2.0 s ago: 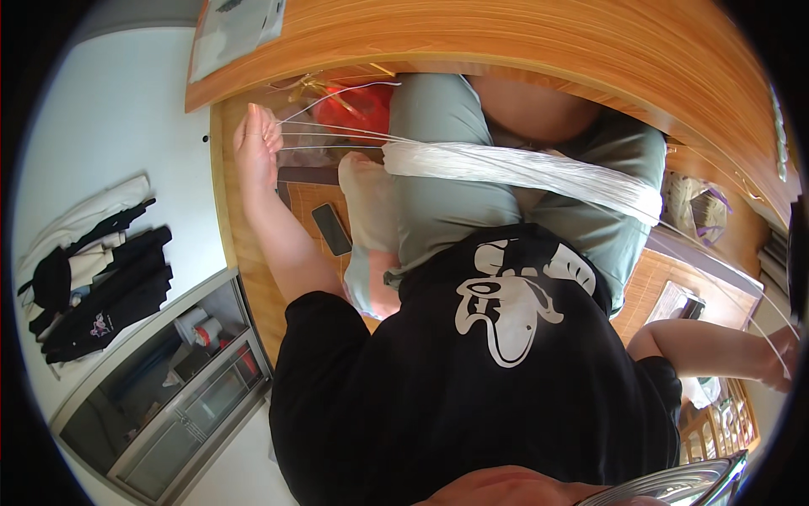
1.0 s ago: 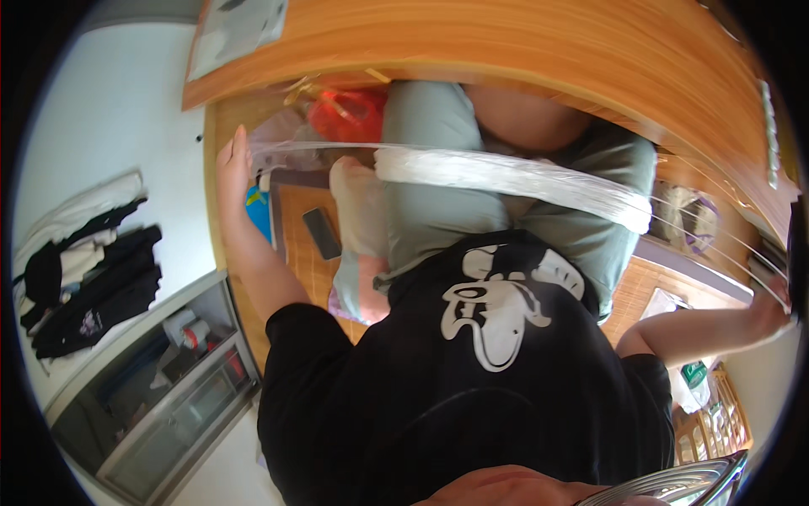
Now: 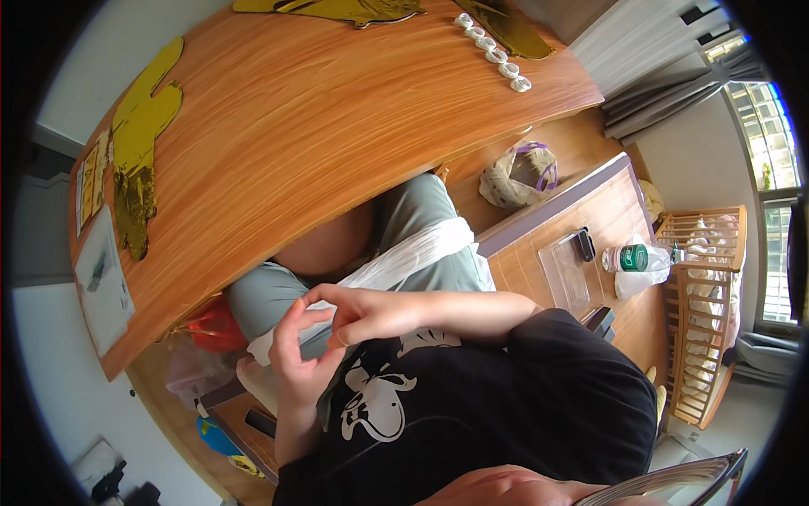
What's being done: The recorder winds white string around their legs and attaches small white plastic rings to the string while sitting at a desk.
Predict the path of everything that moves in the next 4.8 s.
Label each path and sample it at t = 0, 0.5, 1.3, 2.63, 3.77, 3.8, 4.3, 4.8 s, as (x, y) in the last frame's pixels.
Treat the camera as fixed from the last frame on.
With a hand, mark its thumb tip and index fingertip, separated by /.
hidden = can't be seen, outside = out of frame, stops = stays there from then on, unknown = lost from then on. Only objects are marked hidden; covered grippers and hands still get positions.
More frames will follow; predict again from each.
left hand: (340, 342)/(292, 301) (334, 331)/(291, 303) (303, 306)/(298, 286) (256, 369)/(268, 308) (315, 329)/(309, 297) (331, 324)/(312, 290) (285, 350)/(283, 286) (319, 342)/(296, 279)
right hand: (334, 339)/(303, 307) (326, 340)/(293, 295) (335, 302)/(344, 309) (330, 326)/(337, 333) (335, 324)/(345, 341) (337, 327)/(346, 343) (332, 315)/(343, 326) (339, 301)/(345, 312)

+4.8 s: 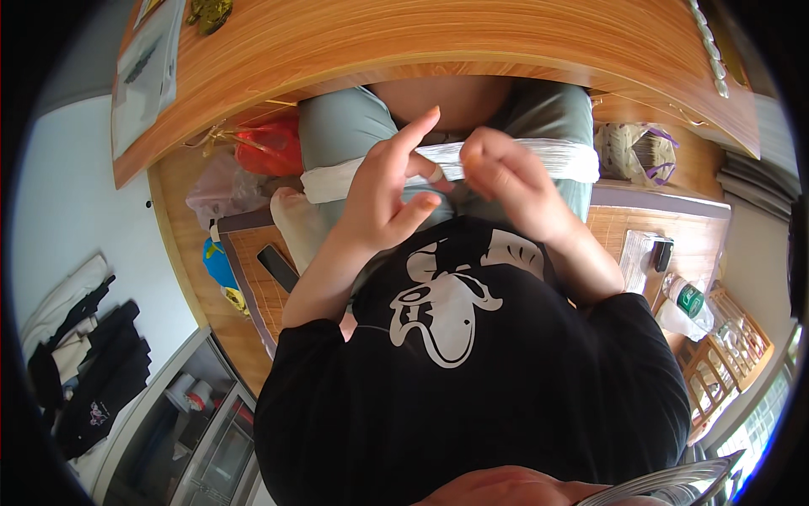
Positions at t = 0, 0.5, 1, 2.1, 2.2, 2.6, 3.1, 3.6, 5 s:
white string length wound into a small coil: (437, 175) (443, 159) (445, 155) (444, 162) (445, 166) (461, 188) (467, 196) (451, 173) (726, 111)
left hand: (430, 201)/(424, 111) (434, 194)/(422, 109) (462, 203)/(441, 118) (444, 174)/(425, 120) (447, 176)/(424, 120) (461, 202)/(453, 136) (464, 201)/(443, 138) (451, 181)/(429, 133) (427, 159)/(425, 128)
right hand: (467, 163)/(465, 179) (453, 193)/(456, 207) (467, 153)/(463, 163) (453, 177)/(473, 150) (457, 178)/(473, 145) (474, 190)/(473, 183) (471, 185)/(479, 188) (469, 177)/(455, 167) (728, 113)/(735, 113)

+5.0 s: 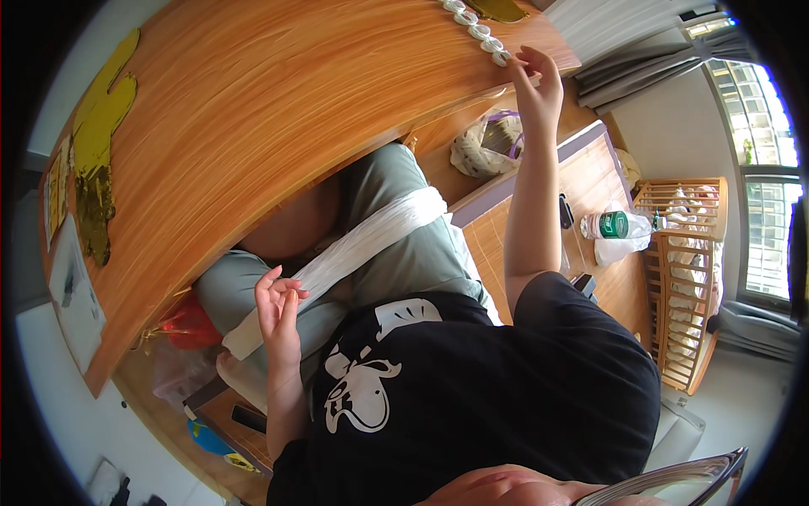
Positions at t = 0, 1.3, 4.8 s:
white string length wound into a small coil: (509, 62) (446, 86) (446, 86)
left hand: (292, 291)/(280, 268) (286, 289)/(284, 279) (227, 362)/(156, 321)
right hand: (515, 60)/(523, 52) (328, 278)/(323, 273) (476, 178)/(428, 151)

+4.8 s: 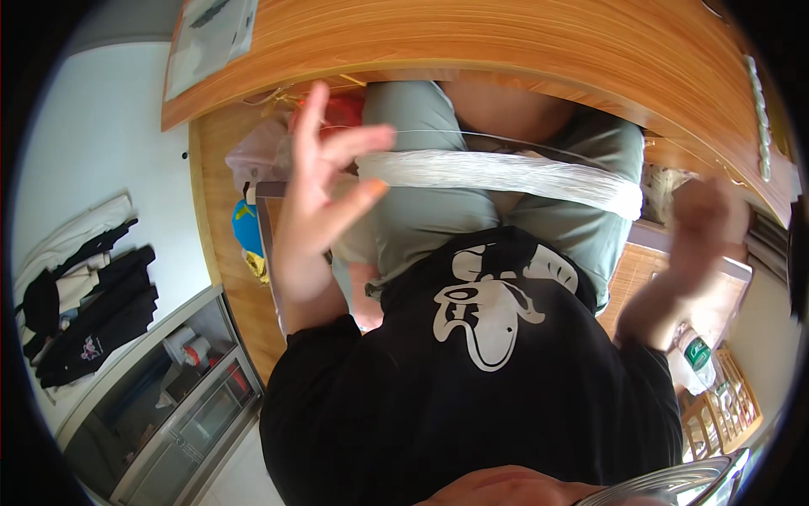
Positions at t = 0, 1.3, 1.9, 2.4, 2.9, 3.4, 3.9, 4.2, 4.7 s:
white string length wound into a small coil: (474, 134) (509, 158) (501, 169) (500, 163) (489, 172) (497, 156) (485, 179) (491, 158) (494, 221)
left hand: (382, 185)/(322, 88) (502, 155)/(511, 123) (505, 175)/(513, 135) (493, 159)/(492, 109) (498, 150)/(492, 116) (479, 145)/(481, 109) (428, 146)/(469, 112) (425, 151)/(467, 122) (493, 231)/(501, 165)
right hand: (726, 238)/(699, 177) (525, 163)/(527, 179) (514, 169)/(517, 182) (517, 158)/(516, 174) (493, 206)/(491, 205) (500, 187)/(500, 203) (503, 179)/(495, 187) (499, 194)/(492, 213) (523, 238)/(510, 254)

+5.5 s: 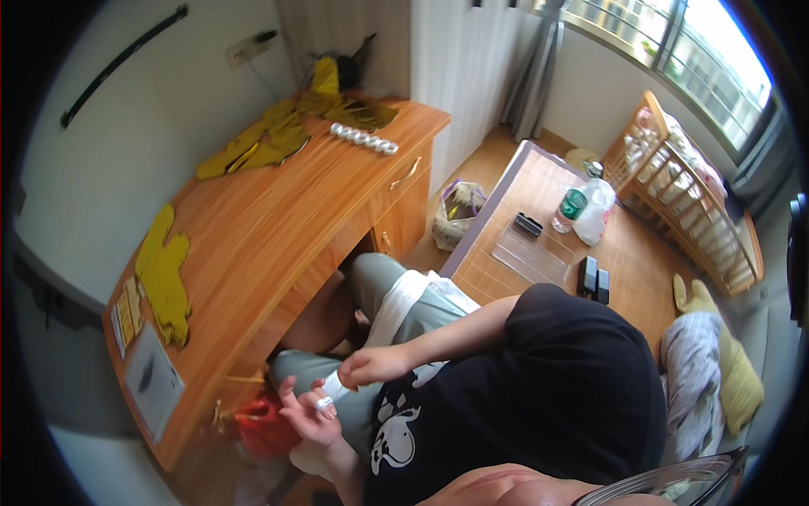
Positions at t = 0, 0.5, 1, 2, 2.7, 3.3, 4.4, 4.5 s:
white string length wound into a small coil: (325, 402) (350, 360) (346, 347) (358, 327) (369, 328) (359, 327) (410, 156) (409, 155)
left hand: (276, 421)/(292, 380) (351, 355)/(330, 335) (344, 346)/(339, 335) (360, 325)/(330, 302) (370, 328)/(330, 300) (356, 326)/(312, 307) (355, 325)/(350, 311) (355, 326)/(350, 312)
right hand: (346, 385)/(358, 391) (356, 345)/(360, 354) (346, 337)/(348, 337) (348, 302)/(355, 315) (350, 313)/(363, 315) (365, 320)/(349, 312) (413, 148)/(411, 145) (412, 148)/(410, 145)

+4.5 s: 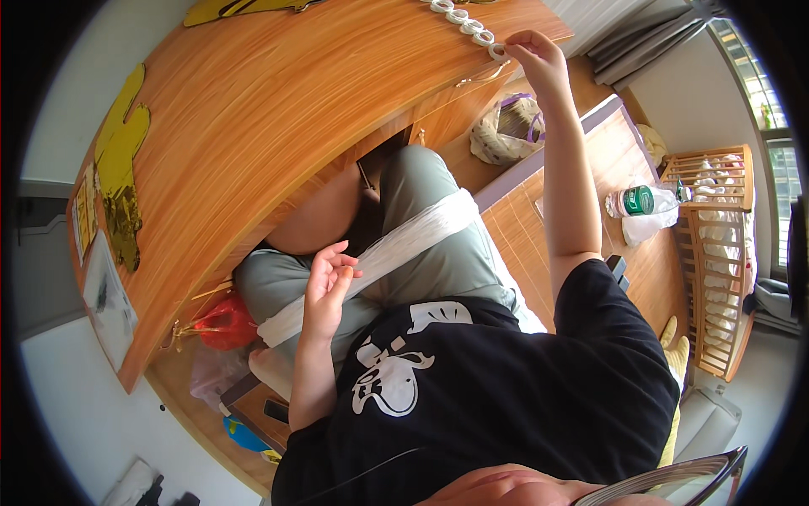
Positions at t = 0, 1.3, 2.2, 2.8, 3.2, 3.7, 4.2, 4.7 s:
left hand: (348, 267)/(346, 243) (353, 271)/(356, 254) (354, 278)/(359, 264) stops
right hand: (509, 46)/(507, 41) (500, 54)/(510, 37) (476, 44)/(492, 19) (466, 21)/(485, 0) (437, 9)/outside (433, 3)/outside (470, 39)/(487, 3) (484, 50)/(505, 18)

